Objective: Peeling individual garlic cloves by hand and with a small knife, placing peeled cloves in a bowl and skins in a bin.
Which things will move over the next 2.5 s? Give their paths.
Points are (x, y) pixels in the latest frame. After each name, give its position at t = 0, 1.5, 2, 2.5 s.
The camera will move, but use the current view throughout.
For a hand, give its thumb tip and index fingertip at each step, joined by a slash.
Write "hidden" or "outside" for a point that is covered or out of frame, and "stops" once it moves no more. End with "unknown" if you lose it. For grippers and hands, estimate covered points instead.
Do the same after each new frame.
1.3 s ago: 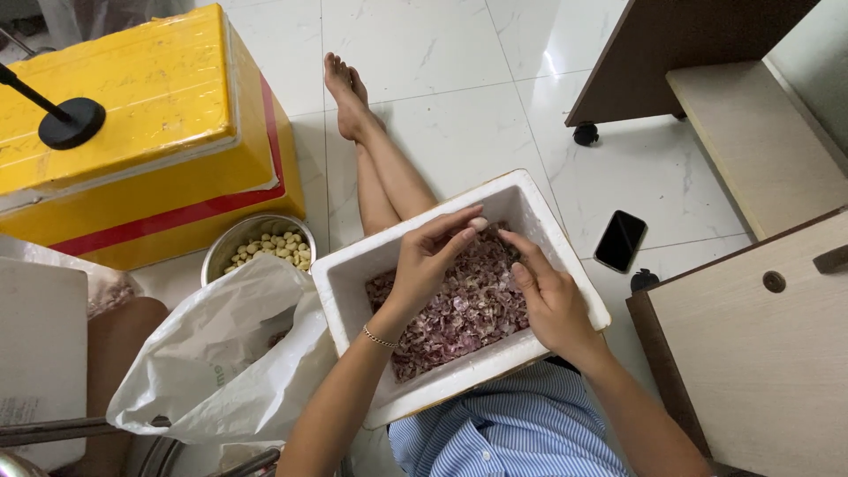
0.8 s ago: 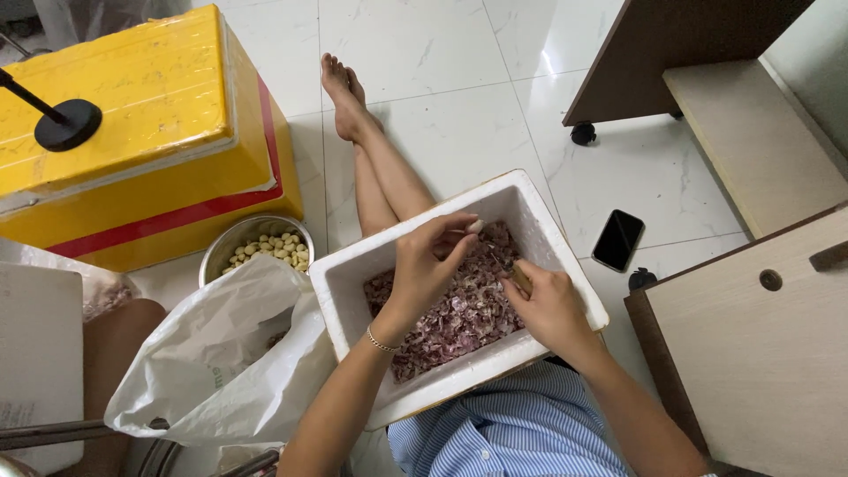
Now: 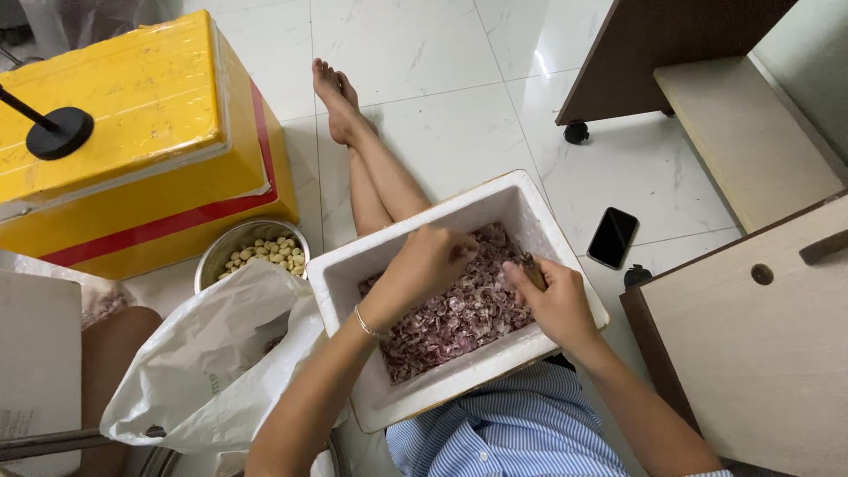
small knife with wooden handle: (527, 268) (504, 266) stops
left hand: (468, 263)/(480, 251) (476, 258)/(480, 233) stops
right hand: (507, 268)/(511, 291) (507, 279)/(485, 249) (508, 280)/(488, 252) (512, 276)/(492, 248)

